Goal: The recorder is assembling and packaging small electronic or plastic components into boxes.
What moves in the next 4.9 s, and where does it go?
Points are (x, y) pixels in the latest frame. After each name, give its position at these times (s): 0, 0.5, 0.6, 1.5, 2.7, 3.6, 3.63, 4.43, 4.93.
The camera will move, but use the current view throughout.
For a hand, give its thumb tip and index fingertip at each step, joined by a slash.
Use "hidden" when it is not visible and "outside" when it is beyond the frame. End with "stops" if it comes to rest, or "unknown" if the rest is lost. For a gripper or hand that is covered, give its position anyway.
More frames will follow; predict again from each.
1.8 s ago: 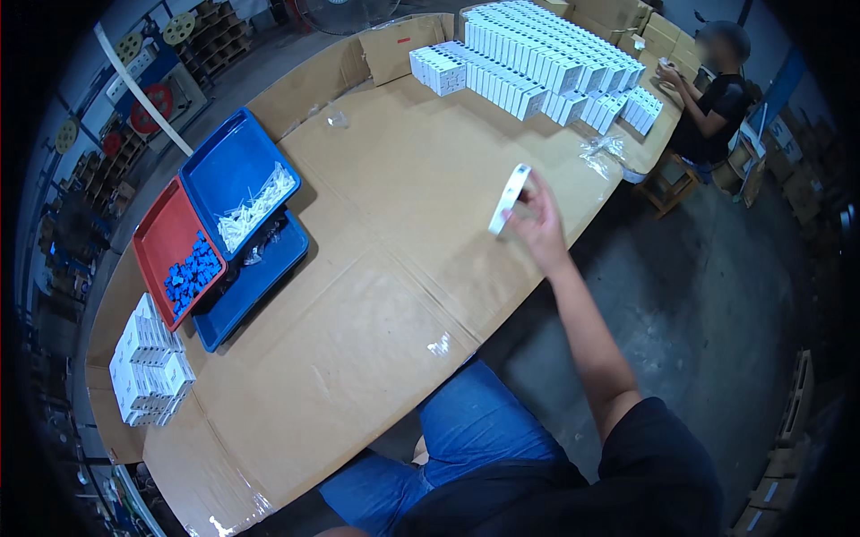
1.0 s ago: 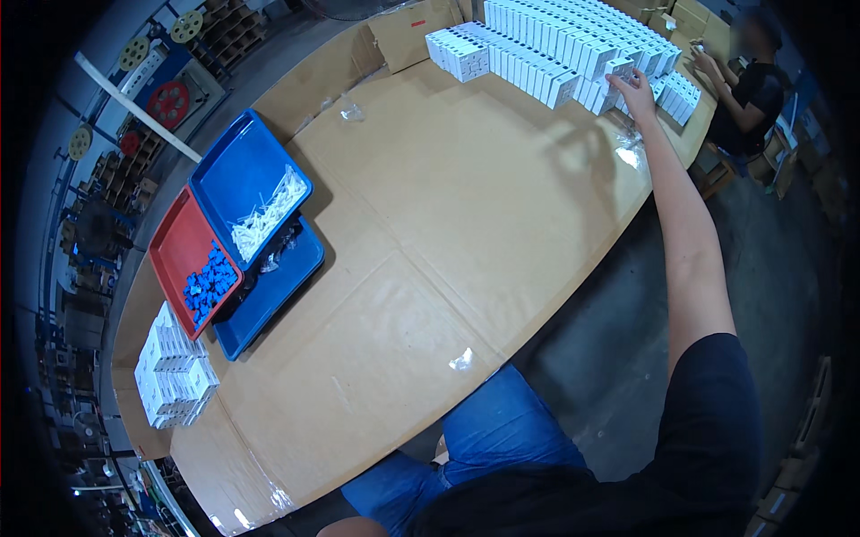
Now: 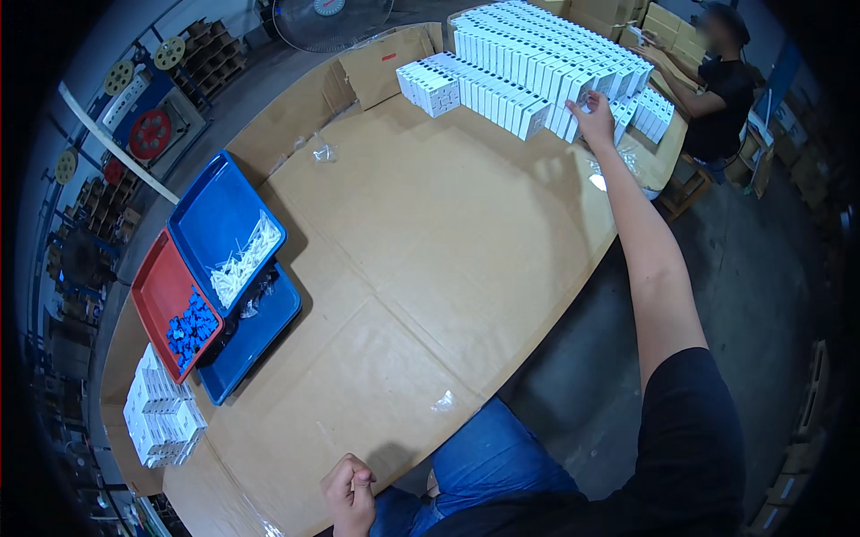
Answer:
small white product box: hidden hidden hidden hidden (132, 379) (143, 369) (141, 371) (108, 399) (242, 380)
left hand: (364, 469)/(366, 479) (378, 453)/(377, 466) (380, 454)/(379, 465) (278, 478)/(267, 468) (258, 479)/(246, 474) (258, 478)/(246, 473) (258, 478)/(245, 473) (257, 477)/(236, 471) (248, 476)/(226, 470)
right hand: (565, 101)/(588, 93) (567, 102)/(585, 97) (568, 103)/(586, 98) (425, 381)/(416, 370) (126, 364)/(126, 357) (145, 376)/(147, 359) (143, 376)/(144, 358) (103, 393)/(94, 373) (239, 359)/(226, 360)

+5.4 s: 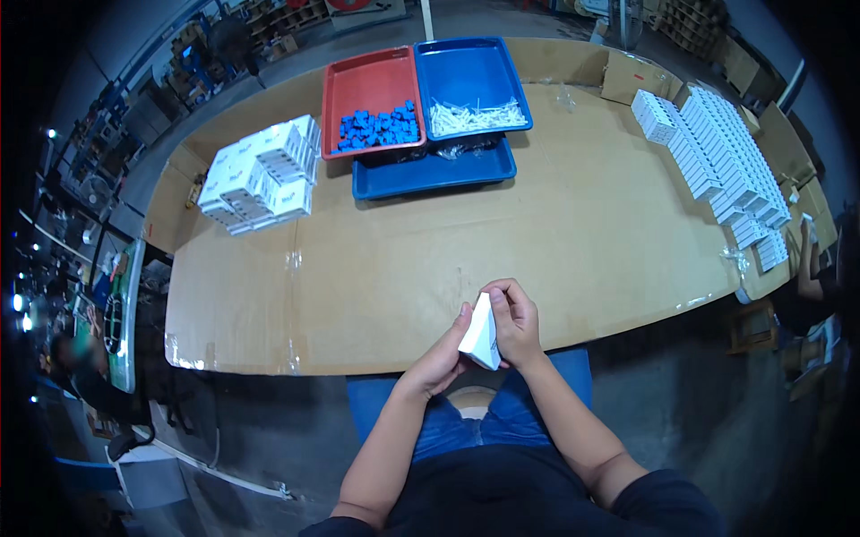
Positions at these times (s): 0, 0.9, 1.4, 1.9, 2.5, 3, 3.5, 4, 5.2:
small white product box: (481, 332) (476, 334) (470, 335) (468, 337) (466, 337) (465, 337) (464, 336) (464, 337) (446, 334)
left hand: (461, 302)/(497, 318) (459, 323)/(486, 323) (456, 325)/(480, 324) (455, 327)/(476, 326) (454, 327)/(476, 327) (453, 329)/(475, 329) (452, 329)/(474, 329) (452, 329)/(474, 328) (449, 335)/(431, 301)
right hand: (491, 291)/(481, 292) (462, 371)/(472, 305) (467, 366)/(466, 310) (471, 364)/(463, 313) (470, 365)/(463, 314) (471, 365)/(462, 314) (471, 363)/(461, 315) (477, 358)/(461, 313) (459, 354)/(451, 317)

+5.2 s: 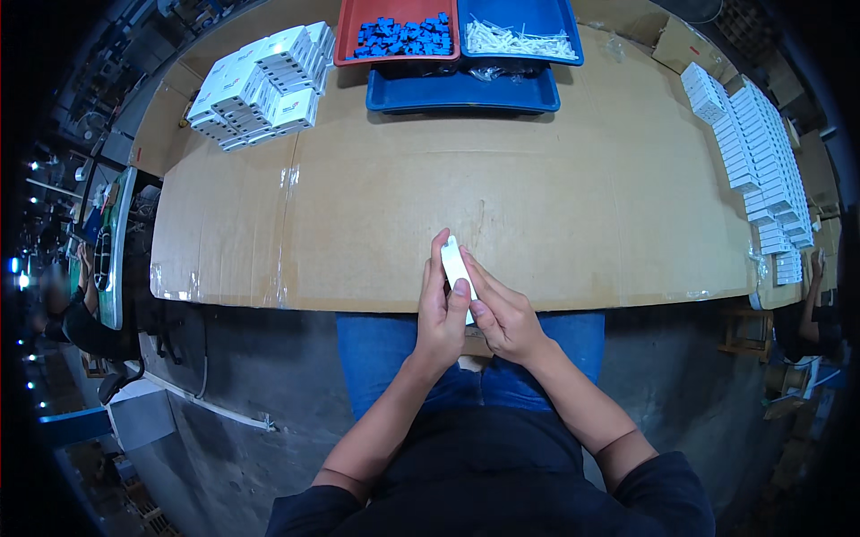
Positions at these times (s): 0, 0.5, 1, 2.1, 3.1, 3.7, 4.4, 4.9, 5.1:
small white product box: (457, 277) (460, 283) (446, 282) (445, 282) (450, 304) (447, 288) (476, 311) (458, 288) (456, 295)
left hand: (463, 279)/(444, 236) (465, 295)/(449, 248) (450, 290)/(434, 241) (447, 307)/(419, 239) (443, 325)/(441, 265) (412, 288)/(443, 244) (432, 271)/(486, 272) (458, 310)/(441, 247) (472, 319)/(443, 252)
right hand: (471, 302)/(466, 258) (476, 309)/(472, 264) (459, 317)/(458, 265) (469, 305)/(459, 266) (458, 315)/(454, 274) (464, 314)/(472, 258) (465, 352)/(469, 282) (473, 295)/(466, 268) (461, 305)/(458, 270)

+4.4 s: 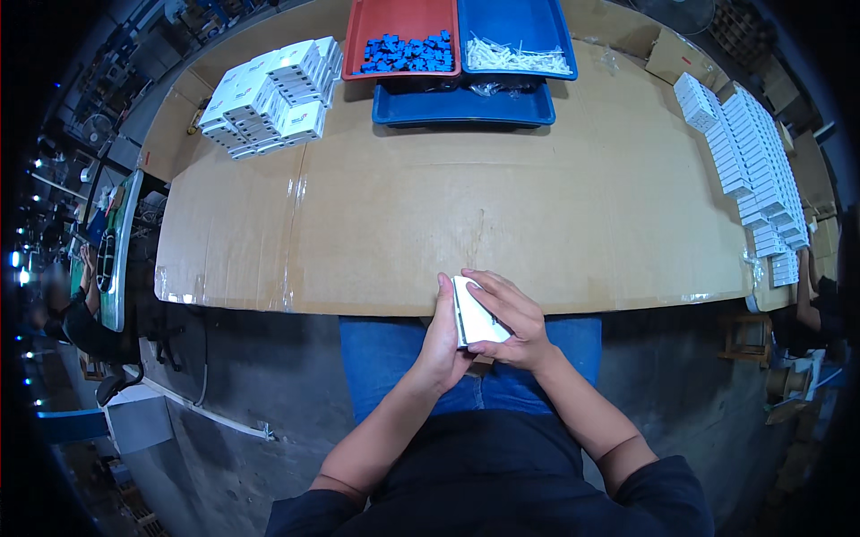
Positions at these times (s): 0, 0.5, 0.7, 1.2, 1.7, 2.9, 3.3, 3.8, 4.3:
small white product box: (477, 313) (459, 291) (458, 297) (451, 304) (453, 307) (491, 288) (452, 287) stops
left hand: (435, 276)/(486, 278) (460, 310)/(443, 252) (473, 318)/(445, 256) (465, 329)/(437, 264) (448, 329)/(438, 268) (467, 297)/(485, 271) (430, 275)/(441, 255) (440, 273)/(465, 278) (439, 275)/(466, 282)
right hand: (467, 352)/(470, 285) (474, 297)/(467, 273) (463, 307)/(460, 275) (459, 311)/(455, 274) (463, 313)/(453, 278) (504, 307)/(492, 252) (473, 323)/(466, 279) (473, 315)/(471, 280) (476, 314)/(472, 283)

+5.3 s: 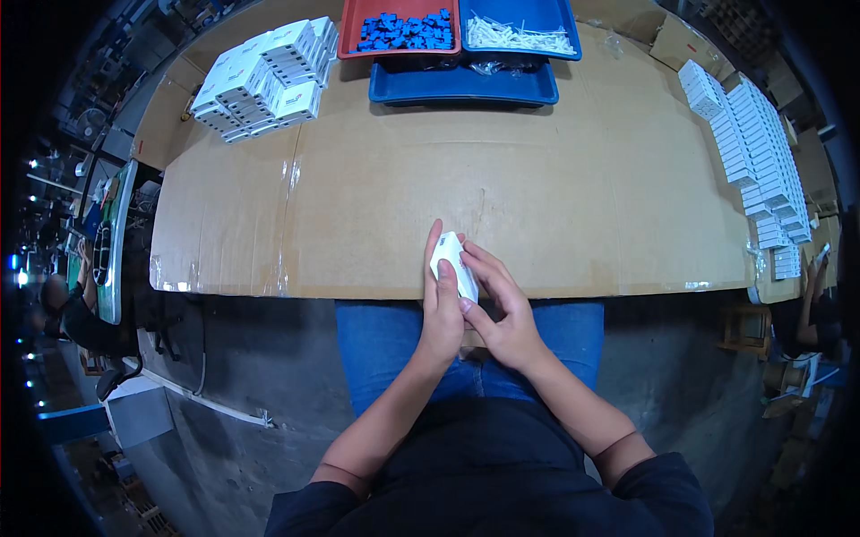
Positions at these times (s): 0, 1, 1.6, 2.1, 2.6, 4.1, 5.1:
small white product box: (454, 267) (444, 284) (455, 282) (444, 290) (452, 281) (473, 281) (460, 265)
left hand: (436, 261)/(438, 225) (421, 302)/(431, 235) (476, 304)/(436, 237) (436, 311)/(433, 249) (448, 314)/(430, 241) (482, 291)/(439, 239) (464, 274)/(457, 248)
right hand: (460, 301)/(464, 254) (458, 318)/(461, 271) (459, 290)/(457, 257) (447, 300)/(450, 258) (466, 286)/(455, 256) (514, 284)/(486, 248) (483, 296)/(482, 261)

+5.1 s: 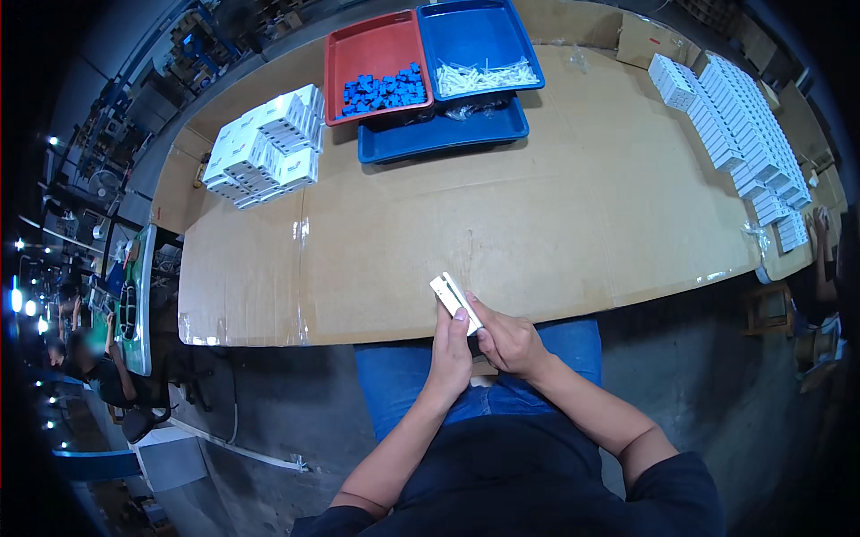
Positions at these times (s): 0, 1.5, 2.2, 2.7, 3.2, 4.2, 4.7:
small white product box: (456, 302) (438, 300) (446, 299) (450, 314) (444, 319) (477, 314) (475, 296)
left hand: (459, 309)/(454, 286) (419, 317)/(428, 267) (441, 317)/(425, 262) (461, 329)/(435, 273) (432, 341)/(429, 283) (446, 295)/(489, 293) (480, 308)/(460, 272)
right hand: (480, 327)/(474, 296) (454, 337)/(450, 296) (471, 312)/(462, 284) (455, 321)/(455, 287) (451, 326)/(447, 290) (463, 357)/(468, 290) (508, 299)/(479, 263)

